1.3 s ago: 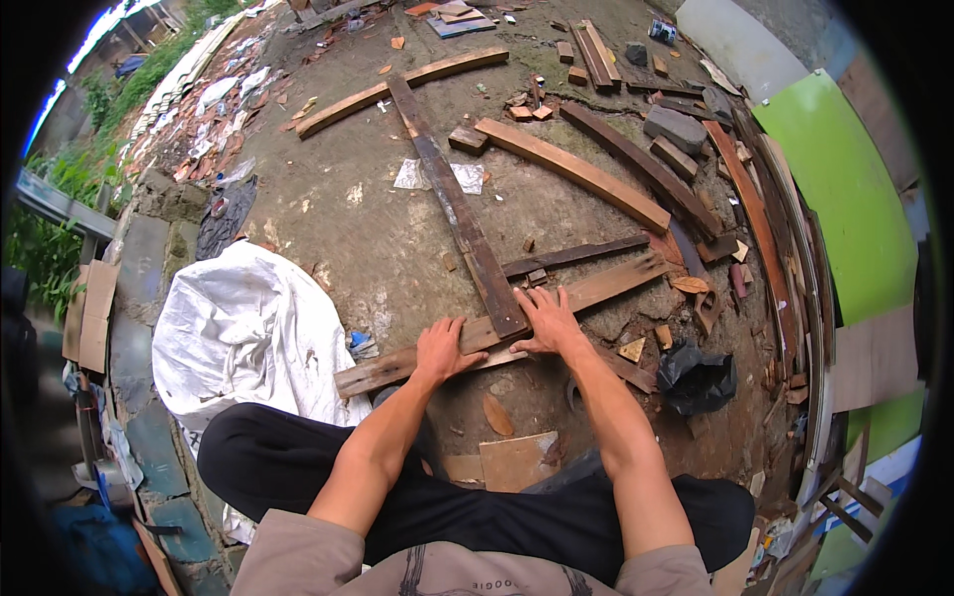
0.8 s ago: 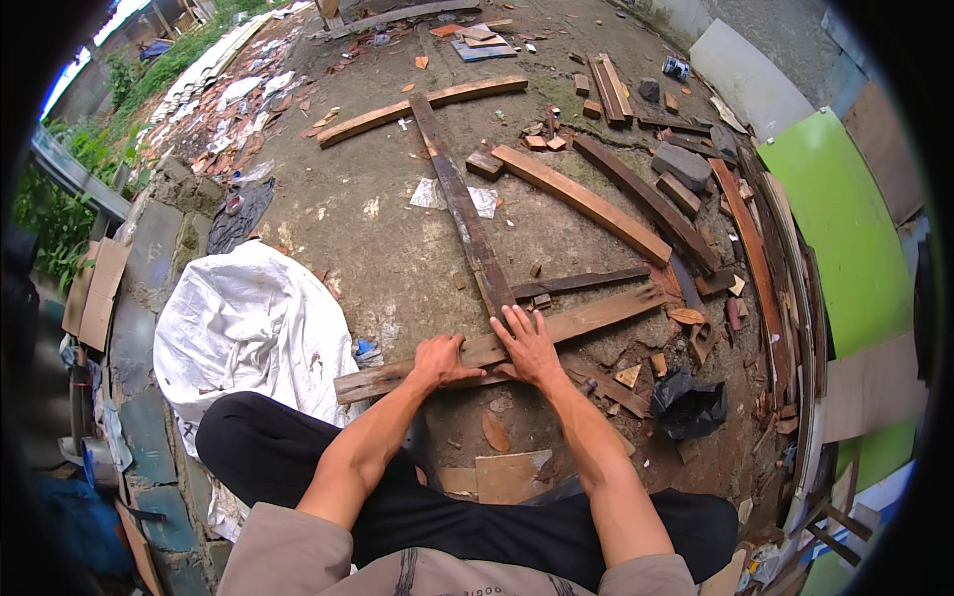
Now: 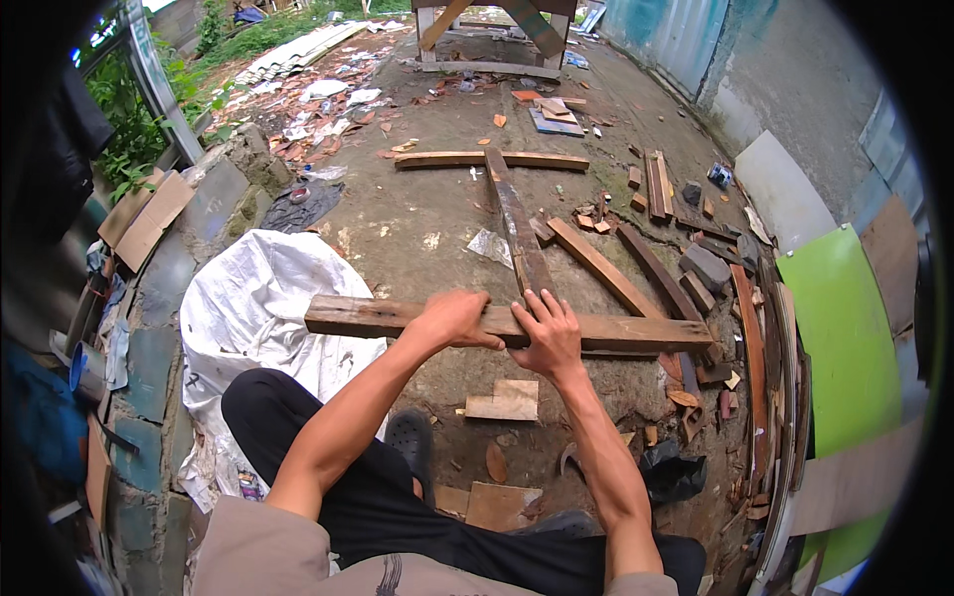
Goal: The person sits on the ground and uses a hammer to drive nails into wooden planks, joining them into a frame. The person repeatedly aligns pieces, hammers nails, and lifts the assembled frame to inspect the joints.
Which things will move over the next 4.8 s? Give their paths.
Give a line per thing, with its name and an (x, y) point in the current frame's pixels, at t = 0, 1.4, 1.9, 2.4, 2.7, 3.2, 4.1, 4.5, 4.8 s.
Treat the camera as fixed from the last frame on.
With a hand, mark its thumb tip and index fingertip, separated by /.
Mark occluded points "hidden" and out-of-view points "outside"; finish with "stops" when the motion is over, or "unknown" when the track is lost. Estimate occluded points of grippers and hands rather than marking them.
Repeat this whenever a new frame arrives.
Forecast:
H-shaped dark wooden frame: (513, 213) (537, 43) (503, 118) (525, 129) (533, 136) (531, 153) (546, 28) (556, 189) (573, 232)
left hand: (506, 342)/(488, 300) (666, 75)/(642, 95) (637, 199)/(564, 191) (652, 204)/(585, 213) (600, 175)/(598, 200) (578, 177)/(570, 189) (536, 99)/(510, 54) (462, 194)/(501, 144) (460, 225)/(493, 187)
right hand: (513, 341)/(517, 304) (691, 89)/(704, 96) (663, 235)/(667, 237) (694, 231)/(698, 232) (697, 232)/(698, 235) (723, 275)/(714, 274) (705, 165)/(725, 172) (828, 247)/(812, 245) (807, 258)/(818, 288)

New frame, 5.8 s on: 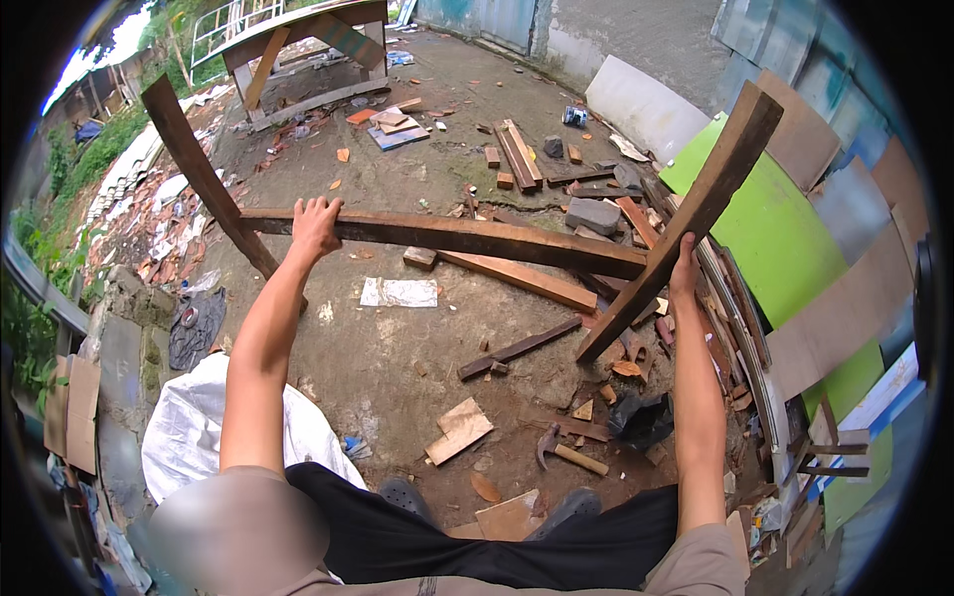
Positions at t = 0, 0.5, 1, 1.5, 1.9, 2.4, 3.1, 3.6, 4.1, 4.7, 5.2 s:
H-shaped dark wooden frame: (432, 232) (459, 236) (471, 237) (476, 236) (479, 232) (463, 232) (463, 232) (464, 229) (451, 228) (444, 227) (459, 222)
light orange-brown wooden beam: (520, 276) (520, 276) (520, 276) (520, 276) (520, 276) (520, 276) (520, 276) (520, 276) (523, 279) (520, 285) (519, 380)
left hand: (344, 246)/(348, 204) (477, 246)/(439, 226) (473, 242)/(429, 231) (471, 240)/(428, 229) (468, 236)/(429, 222) (471, 239)/(429, 212) (471, 239)/(431, 198) (469, 237)/(433, 208) (487, 240)/(444, 212) (488, 243)/(446, 214) (483, 237)/(444, 205)
right hand: (692, 235)/(669, 240) (681, 239)/(664, 240) (668, 241)/(659, 244) (672, 255)/(653, 266) (681, 252)/(647, 248) (658, 244)/(646, 250) (657, 244)/(647, 246) (678, 265)/(665, 273) (543, 307)/(561, 279) (522, 300)/(545, 290) (498, 451)/(509, 448)

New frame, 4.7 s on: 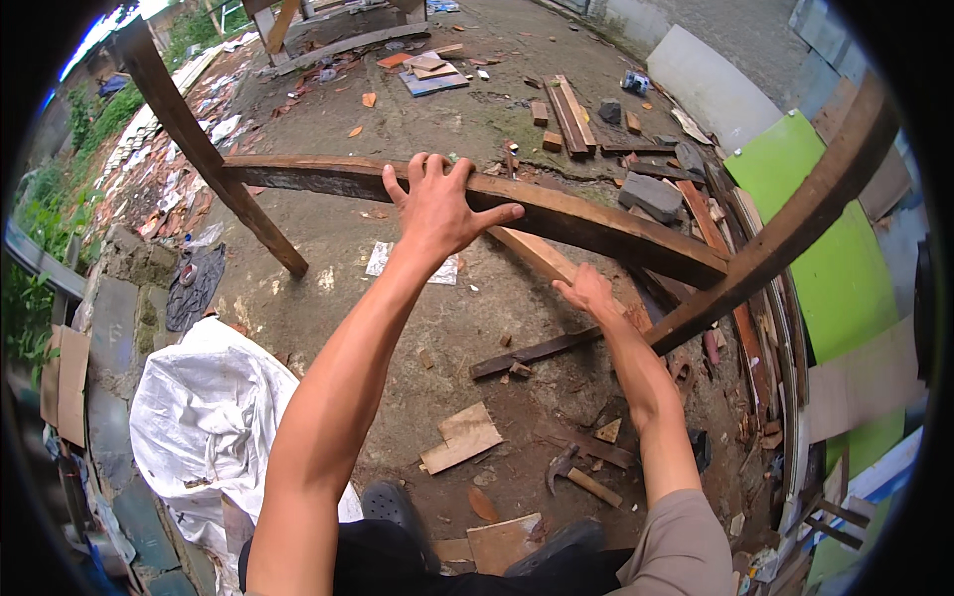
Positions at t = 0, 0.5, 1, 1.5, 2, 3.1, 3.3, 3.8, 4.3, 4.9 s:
H-shaped dark wooden frame: (462, 191) (484, 185) (478, 183) (486, 184) (480, 189) (486, 189) (480, 190) (465, 183) (442, 190) (445, 188)
light orange-brown wooden beam: (555, 265) (539, 383) (623, 402) (725, 397) (709, 416) (717, 406) (714, 404) (556, 356) (519, 266) (547, 246)
left hand: (522, 219)/(468, 172) (515, 210)/(467, 160) (513, 210)/(469, 156) (509, 212)/(464, 152) (502, 216)/(458, 159) (506, 217)/(460, 160) (507, 218)/(461, 163) (494, 204)/(471, 153) (485, 218)/(474, 166) (492, 218)/(476, 165)
right hand: (555, 285)/(584, 275) (501, 463)/(515, 456) (546, 483)/(557, 480) (612, 453)/(630, 445) (618, 450)/(638, 444) (648, 429)/(656, 425) (644, 431)/(655, 427) (587, 439)/(602, 417) (531, 298)/(548, 287) (548, 292)/(557, 283)

